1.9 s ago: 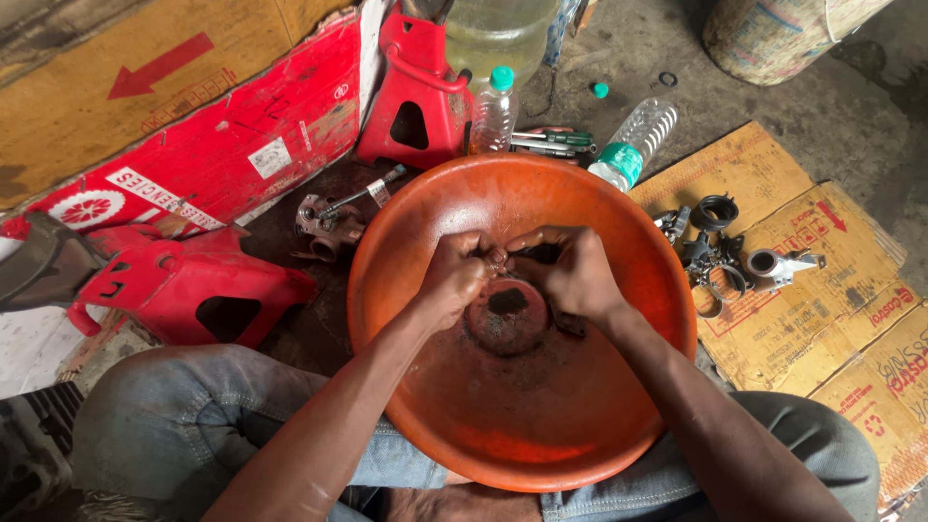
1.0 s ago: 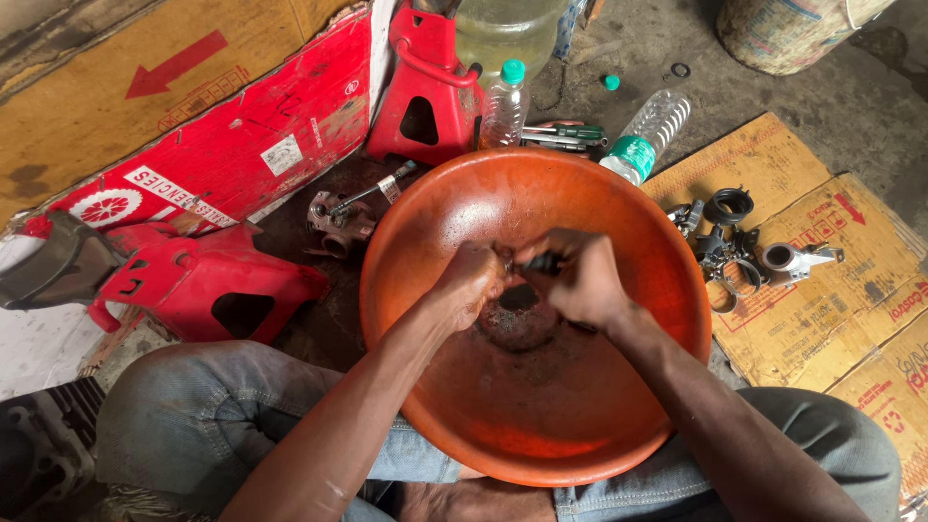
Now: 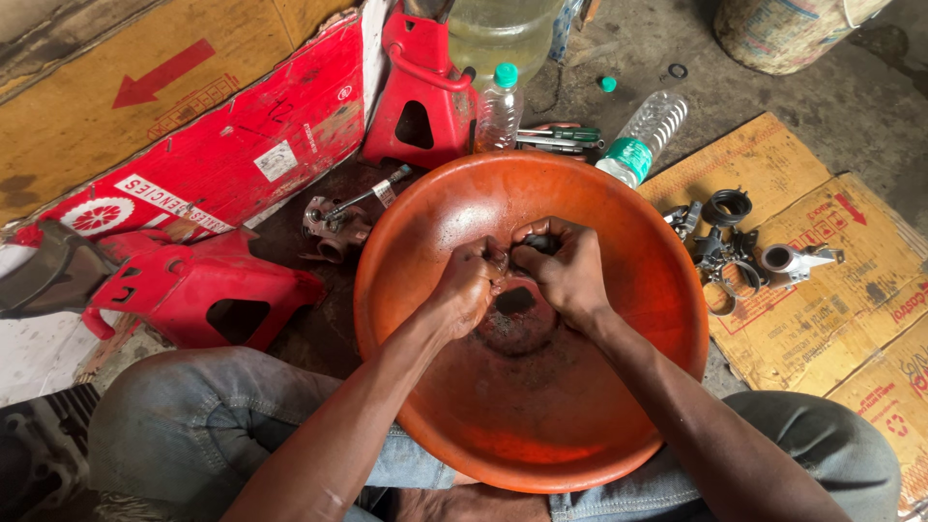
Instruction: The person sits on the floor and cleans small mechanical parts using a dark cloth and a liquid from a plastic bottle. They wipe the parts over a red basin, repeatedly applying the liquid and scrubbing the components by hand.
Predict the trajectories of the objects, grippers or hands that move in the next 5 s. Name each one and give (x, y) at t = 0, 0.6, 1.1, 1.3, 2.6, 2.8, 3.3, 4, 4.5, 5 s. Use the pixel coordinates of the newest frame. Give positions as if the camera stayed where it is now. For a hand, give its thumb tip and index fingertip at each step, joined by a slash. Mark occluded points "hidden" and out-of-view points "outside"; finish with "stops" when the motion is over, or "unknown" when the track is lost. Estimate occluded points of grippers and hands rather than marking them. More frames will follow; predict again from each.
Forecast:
dark cloth rag: (538, 244) (557, 228) (563, 265) (579, 300) stops
green-capped plastic bottle of amber liquid: (497, 113) (497, 113) (497, 113) (497, 113) (618, 170) (627, 174) (633, 173) (646, 167) (650, 167) (651, 158)
left hand: (502, 274)/(502, 261) (494, 241)/(505, 237) (491, 249)/(510, 242) (479, 235)/(500, 234) (491, 248)/(503, 245) (489, 247)/(501, 243) (494, 257)/(503, 244) (488, 245)/(500, 241) (483, 240)/(501, 238) (498, 247)/(501, 238)
right hand: (517, 250)/(516, 242) (546, 244)/(539, 209) (561, 289)/(550, 269) (562, 249)/(550, 229) (565, 216)/(590, 171) (576, 215)/(622, 156) (581, 214)/(637, 154) (583, 208)/(615, 162) (594, 201)/(644, 152) (615, 164)/(609, 166)

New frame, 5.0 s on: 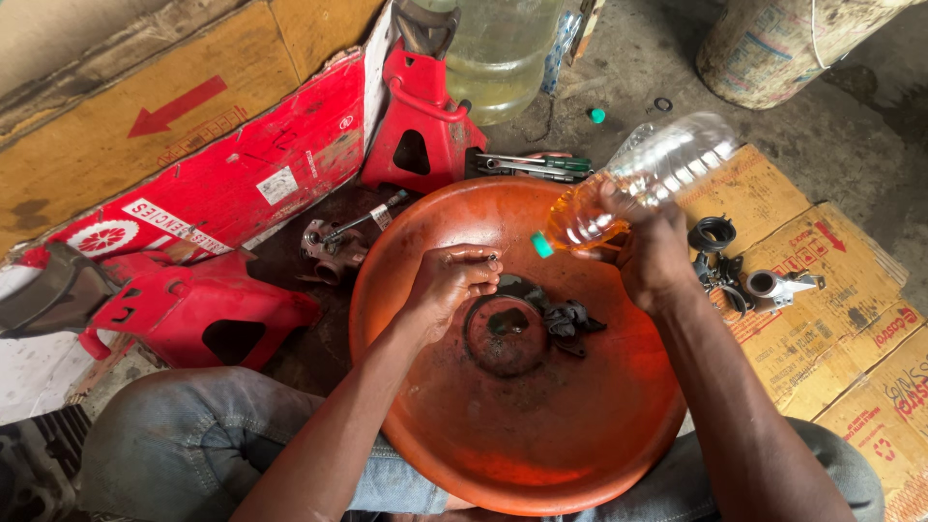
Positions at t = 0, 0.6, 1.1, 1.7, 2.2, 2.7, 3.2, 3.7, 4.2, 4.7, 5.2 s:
dark cloth rag: (571, 319) (571, 319) (571, 319) (571, 319) (571, 319) (571, 319) (571, 319) (570, 265) (537, 292) (576, 270) (552, 274)
green-capped plastic bottle of amber liquid: (638, 186) (510, 135) (501, 140) stops
dark oval flange with center hole: (570, 347) (570, 347) (570, 347) (570, 347) (570, 347) (570, 347) (570, 347) (518, 312) (465, 277) (482, 285) (515, 304)
left hand: (493, 267)/(496, 258) (481, 264)/(485, 262) (492, 273)/(484, 270) (649, 244)/(660, 234) (736, 291)/(744, 286) (757, 289)/(762, 274) (552, 264)/(553, 268) (552, 349)/(543, 329) (464, 242)/(475, 252) (483, 249)/(500, 259) (517, 262)/(519, 277)
right hand: (604, 191)/(599, 193) (537, 101)/(496, 113) (535, 214)/(529, 219) (550, 288)/(547, 275) (566, 280)/(556, 273) (559, 279)/(550, 272) (580, 293)/(580, 274) (571, 273)/(564, 262) (540, 307)/(534, 283) (580, 260)/(560, 257) (514, 231)/(525, 270)

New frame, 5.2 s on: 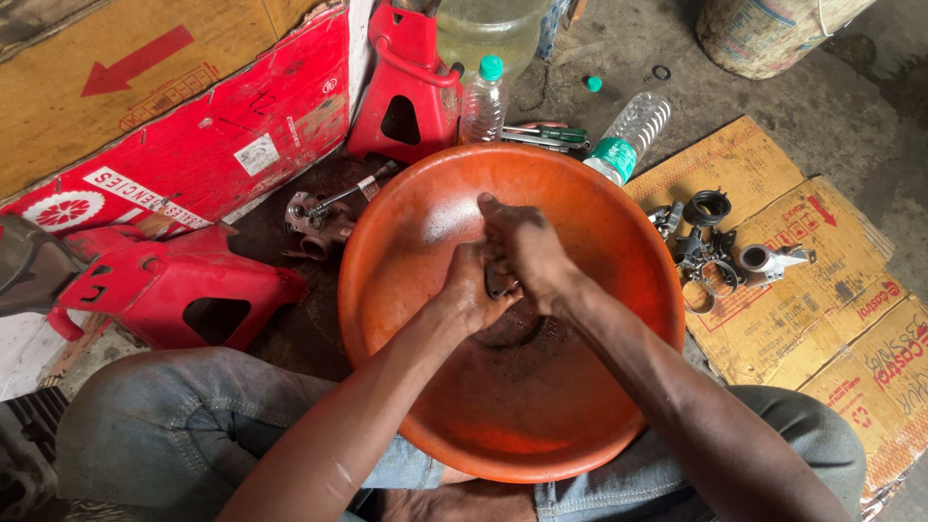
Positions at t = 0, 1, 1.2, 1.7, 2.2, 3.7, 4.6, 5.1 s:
dark cloth rag: (532, 247) (470, 257) (496, 258) (487, 280) (487, 257) (495, 277) (521, 250) (496, 266)
dark oval flange with center hole: (496, 278) (463, 242) (475, 260) (467, 253) (475, 266) (474, 242) (475, 254) hidden
left hand: (497, 234)/(498, 250) (462, 217)/(480, 228) (471, 236)/(489, 234) (476, 230)/(491, 228) (466, 235)/(481, 235) (474, 232)/(499, 221) (473, 221)/(489, 210) (480, 237)/(492, 226)
right hand: (491, 200)/(503, 241) (470, 279)/(459, 251) (473, 256)/(469, 238) (474, 281)/(471, 266) (484, 255)/(481, 235) (484, 277)/(479, 263) (510, 238)/(508, 231) (483, 266)/(484, 252)

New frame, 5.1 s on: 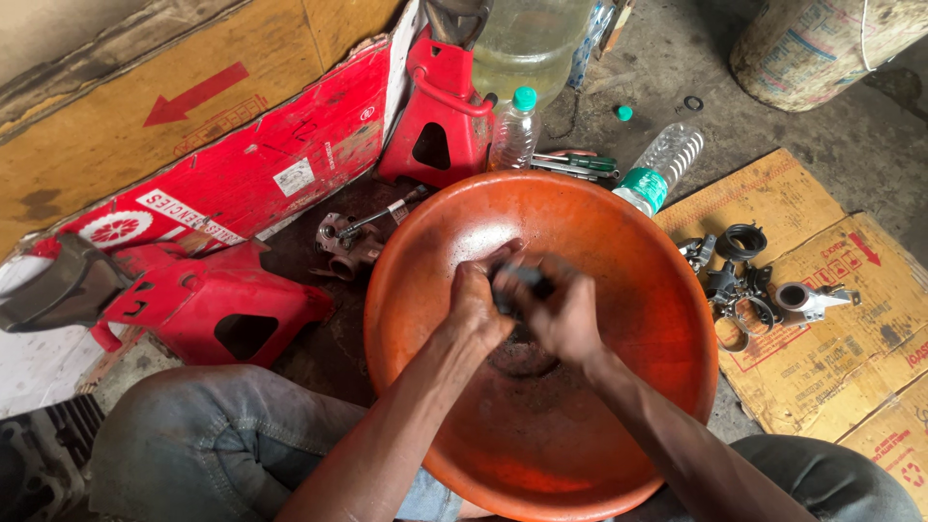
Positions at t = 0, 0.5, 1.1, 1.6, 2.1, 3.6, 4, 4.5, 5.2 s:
dark cloth rag: (519, 283) (517, 285) (531, 277) (538, 284) (533, 273) (506, 307) (524, 293) (507, 315) (527, 281)
left hand: (503, 252)/(515, 242) (474, 238)/(520, 253) (502, 233)/(519, 225) (522, 244)/(515, 214) (506, 248)/(523, 266) (492, 247)/(495, 263) (487, 236)/(488, 261) (500, 255)/(519, 258) (496, 241)/(518, 232)
right hand: (507, 283)/(508, 269) (501, 296)/(504, 277) (526, 281)/(517, 268) (525, 259)/(518, 262) (522, 262)/(523, 242) (520, 324)/(495, 300) (541, 306)/(512, 284) (511, 325)/(494, 306) (523, 296)/(513, 264)

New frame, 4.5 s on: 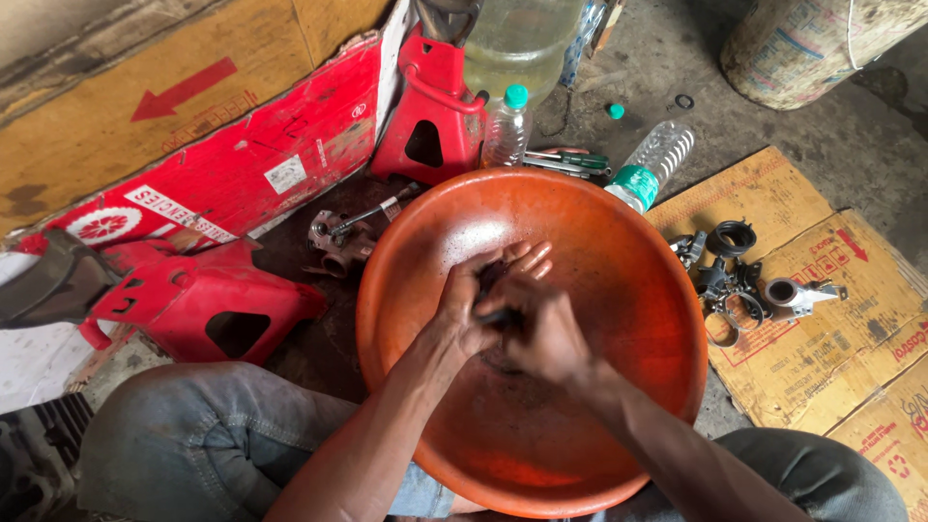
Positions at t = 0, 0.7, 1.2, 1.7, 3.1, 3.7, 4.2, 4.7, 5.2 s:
dark cloth rag: (500, 316) (520, 282) (518, 312) (534, 305) (553, 319) stops
green-capped plastic bottle of amber liquid: (506, 129) (506, 129) (506, 129) (506, 129) (506, 129) (506, 129) (503, 147) (490, 143) (633, 183)
dark oval flange with center hole: (492, 274) (486, 275) (482, 271) (477, 266) (465, 260) (466, 261) (470, 268) (468, 267) (504, 285)
left hand: (493, 257)/(513, 260) (490, 243)/(512, 234) (521, 252)/(547, 241) (477, 229)/(483, 243) (462, 217)/(468, 237) (460, 231)/(465, 250) (471, 235)/(462, 258) (467, 233)/(468, 252) (511, 260)/(517, 268)
right hand: (505, 326)/(487, 308) (516, 298)/(506, 266) (513, 290)/(509, 300) (523, 296)/(528, 299) (555, 318)/(553, 307) (577, 112)/(512, 138) (524, 118)/(523, 137) (499, 108)/(488, 124) (574, 244)/(587, 188)

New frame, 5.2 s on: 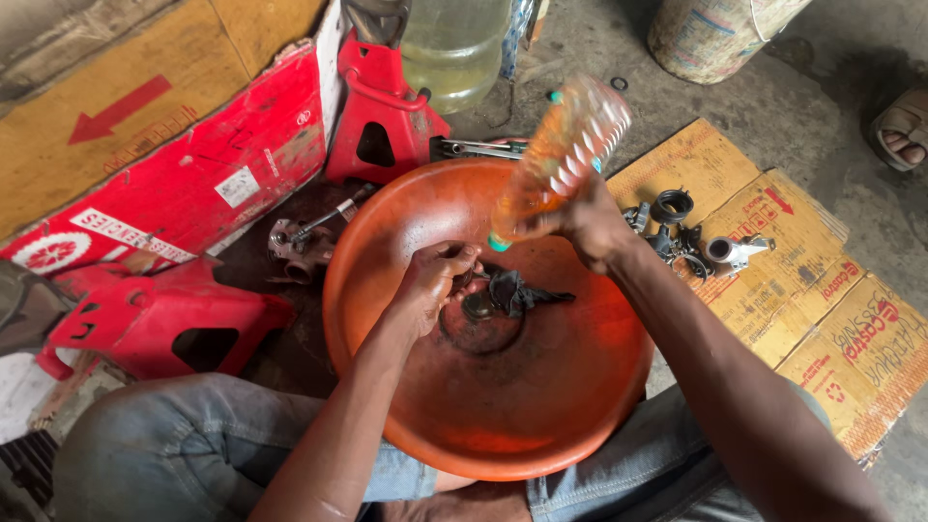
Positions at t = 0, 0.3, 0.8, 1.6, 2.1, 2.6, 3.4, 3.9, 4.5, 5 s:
green-capped plastic bottle of amber liquid: (563, 160) (587, 173) (596, 178) (608, 169) (595, 183) (593, 182) (565, 200) (570, 201) (580, 185) (551, 195)
dark oval flange with center hole: (468, 274) (473, 277) (468, 278) (471, 273) (468, 278) (453, 247) (450, 265) (460, 256) (457, 244) (476, 246)
left hand: (473, 250)/(480, 257) (475, 246)/(488, 265) (468, 243)/(478, 265) (478, 254)/(486, 256) (466, 238)/(479, 267) (471, 247)/(460, 261) (447, 238)/(469, 258) (478, 253)/(473, 253) (472, 252)/(466, 248) (468, 231)/(478, 254)
right hand: (528, 227)/(536, 173) (537, 229)/(554, 180) (542, 231)/(567, 178) (563, 210)/(573, 171) (559, 228)/(564, 185) (539, 235)/(567, 189) (517, 248)/(546, 192) (526, 252)/(555, 196) (534, 236)/(558, 189) (558, 176)/(549, 187)

